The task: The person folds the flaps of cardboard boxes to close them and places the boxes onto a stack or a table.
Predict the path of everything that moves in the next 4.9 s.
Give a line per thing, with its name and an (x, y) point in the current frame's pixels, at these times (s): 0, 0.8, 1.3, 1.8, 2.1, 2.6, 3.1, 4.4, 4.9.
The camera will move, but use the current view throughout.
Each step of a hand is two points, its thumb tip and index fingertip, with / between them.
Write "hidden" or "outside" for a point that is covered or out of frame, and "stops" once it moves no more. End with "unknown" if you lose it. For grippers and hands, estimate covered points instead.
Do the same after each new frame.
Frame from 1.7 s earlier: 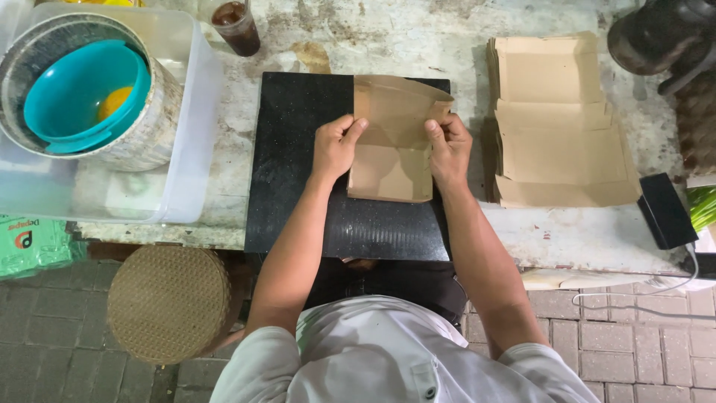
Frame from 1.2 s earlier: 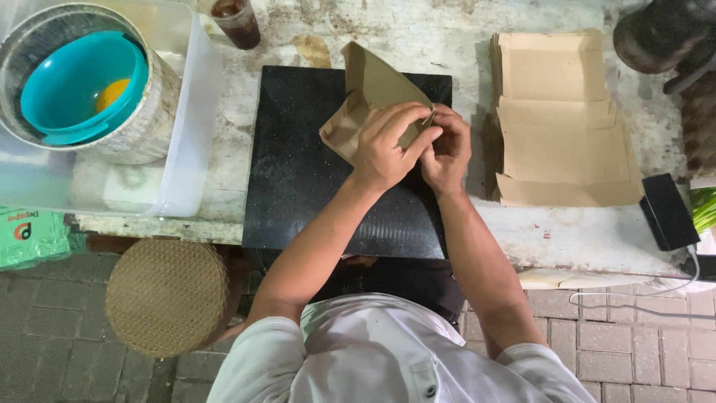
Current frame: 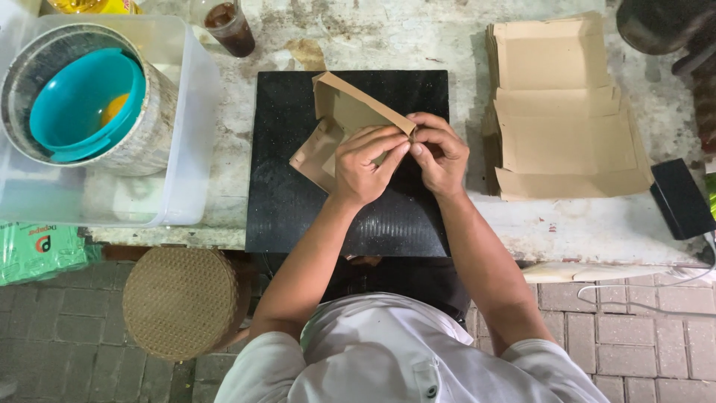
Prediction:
brown cardboard box: (354, 131) (381, 160) (410, 159) (429, 167) (429, 167) (434, 167) (437, 160) (417, 151) (409, 151)
left hand: (407, 141)/(409, 140) (346, 134)/(321, 103) (385, 164)/(381, 154) (385, 177)/(389, 173) (385, 177)/(388, 176) (389, 176)/(389, 176) (396, 180)/(394, 179) (373, 175)/(375, 160) (391, 188)/(391, 177)
right hand: (410, 143)/(412, 139) (434, 120)/(436, 107) (402, 166)/(409, 156) (404, 177)/(415, 174) (403, 176)/(413, 172) (400, 180)/(411, 177) (408, 180)/(415, 177) (432, 196)/(470, 160) (398, 195)/(417, 156)

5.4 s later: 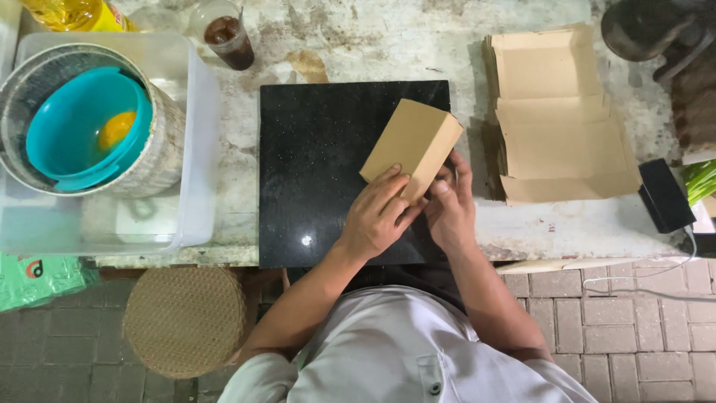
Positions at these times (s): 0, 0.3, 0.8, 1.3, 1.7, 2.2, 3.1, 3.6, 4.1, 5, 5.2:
brown cardboard box: (412, 149) (439, 103) outside outside outside outside hidden hidden hidden hidden hidden
brown cardboard box: (558, 118) (558, 118) (558, 118) (558, 118) (558, 118) (558, 118) (570, 138) (448, 118) (378, 106) stops
left hand: (425, 201)/(410, 202) (397, 204)/(390, 179) (371, 187)/(363, 170) (370, 192)/(362, 182) (373, 197)/(367, 187) (372, 202)/(368, 195) (380, 207)/(373, 200) (453, 239)/(452, 221) (409, 169)/(403, 174) (419, 169)/(419, 161) (413, 166)/(422, 157)
right hand: (443, 183)/(453, 155) (441, 133)/(460, 116) outside outside (568, 327)/(543, 321) outside (624, 188)/(633, 185) (495, 170)/(499, 159) (432, 150)/(437, 151) (422, 171)/(426, 166) (418, 178)/(429, 167)

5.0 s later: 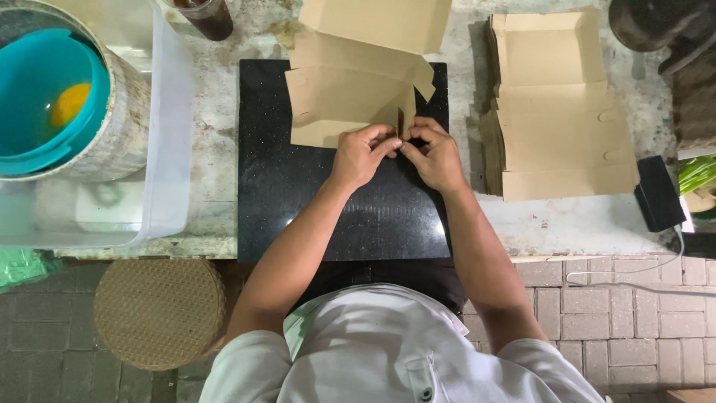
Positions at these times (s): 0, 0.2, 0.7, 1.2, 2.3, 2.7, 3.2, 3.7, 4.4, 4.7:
brown cardboard box: (360, 76) (360, 72) (417, 62) (409, 53) (423, 42) (421, 42) (405, 42) (428, 50) (403, 74) (372, 68)
left hand: (398, 140)/(399, 131) (392, 136)/(401, 127) (356, 126)/(332, 102) (367, 128)/(357, 138) (386, 135)/(382, 119) (385, 136)/(380, 122) (395, 139)/(391, 139) (373, 131)/(366, 137) (359, 113)/(346, 97) (425, 96)/(412, 77)
right hand: (402, 143)/(407, 138) (397, 150)/(409, 139) (456, 117)/(459, 122) (369, 171)/(374, 139) (395, 139)/(396, 126) (393, 140)/(395, 129) (397, 139)/(402, 133) (387, 156)/(378, 133) (413, 126)/(464, 86) (391, 138)/(422, 89)

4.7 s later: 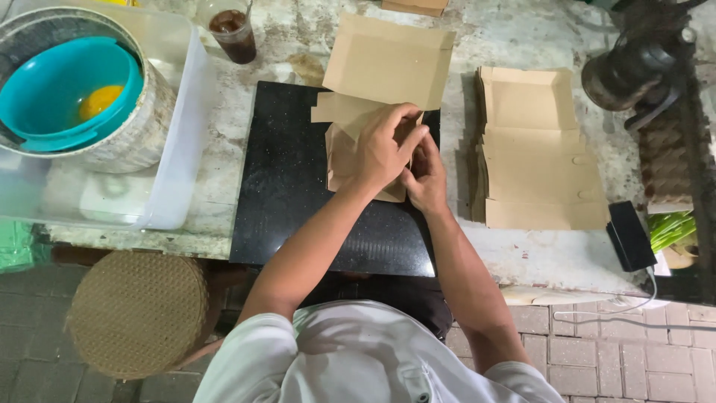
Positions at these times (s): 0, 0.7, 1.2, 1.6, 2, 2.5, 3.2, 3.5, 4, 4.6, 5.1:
brown cardboard box: (383, 103) (369, 121) (368, 120) (369, 120) (420, 121) (428, 168) (431, 129) (426, 131) (449, 134) (426, 125) (429, 131)
left hand: (427, 127)/(417, 110) (402, 149)/(404, 142) (402, 151)/(408, 147) (400, 152)/(407, 150) (369, 133)/(344, 104) (404, 169)/(382, 120) (401, 150)/(419, 147) (400, 157)/(404, 156) (419, 161)/(417, 162) (418, 156)/(416, 156) (412, 151)/(415, 145)
right hand: (395, 162)/(425, 122) (413, 145)/(416, 152) (414, 146)/(413, 152) (407, 150)/(412, 141) (429, 147)/(429, 140) (417, 153)/(420, 133) (419, 152)/(426, 135) (429, 153)/(427, 150) (435, 149)/(425, 138) (421, 157)/(414, 149) (413, 167)/(415, 159)

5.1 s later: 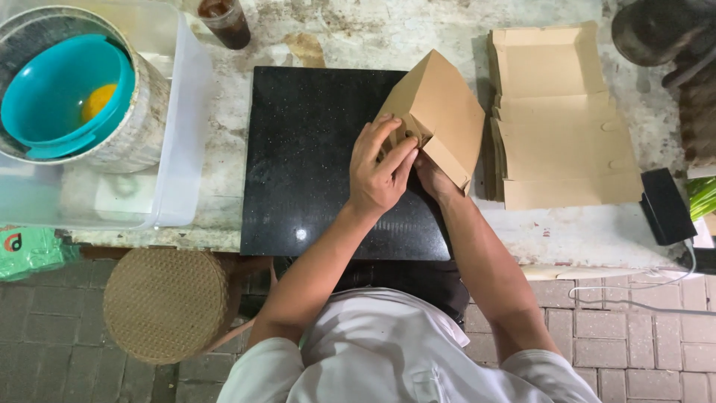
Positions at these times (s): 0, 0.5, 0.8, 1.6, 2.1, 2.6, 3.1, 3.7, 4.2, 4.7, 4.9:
brown cardboard box: (434, 121) (440, 131) (444, 135) (434, 136) (433, 140) (383, 129) (396, 143) (378, 119) (369, 177) (369, 185) (368, 185)
left hand: (414, 149)/(417, 142) (401, 145)/(403, 148) (400, 145)/(400, 151) (390, 140)/(393, 145) (390, 142)/(397, 130) (347, 129)/(347, 114) (364, 126)/(354, 104) (433, 140)/(437, 136) (419, 137)/(424, 134) (421, 148)/(421, 150) (422, 149)/(424, 150)
right hand: (420, 158)/(422, 149) (442, 169)/(445, 162) (455, 190)/(460, 182) (400, 173)/(404, 167) (382, 181)/(387, 176) (463, 129)/(427, 108) (432, 137)/(436, 138) (410, 155)/(443, 141) (432, 145)/(433, 146) (430, 150)/(429, 151) (429, 151)/(429, 151)

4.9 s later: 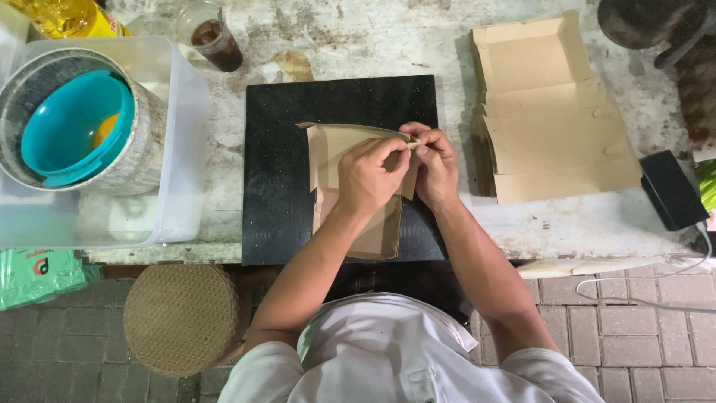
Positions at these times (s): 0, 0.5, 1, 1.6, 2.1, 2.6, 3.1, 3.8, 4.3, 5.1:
brown cardboard box: (359, 187) (360, 187) (359, 188) (374, 164) (407, 151) (416, 149) (417, 150) (381, 151) (375, 150) (376, 146)
left hand: (406, 147)/(407, 148) (410, 147)/(418, 148) (404, 154)/(408, 143) (324, 138)/(328, 125) (381, 167)/(393, 150) (386, 166)/(384, 161) (393, 168)/(394, 160) (346, 152)/(343, 141) (345, 177)/(354, 165) (364, 186)/(365, 182)
right hand: (417, 149)/(417, 149) (422, 144)/(416, 148) (414, 147)/(412, 132) (443, 125)/(461, 108) (394, 172)/(408, 156) (414, 156)/(413, 156) (405, 158)/(405, 154) (426, 166)/(431, 145) (390, 186)/(410, 153) (367, 192)/(384, 164)

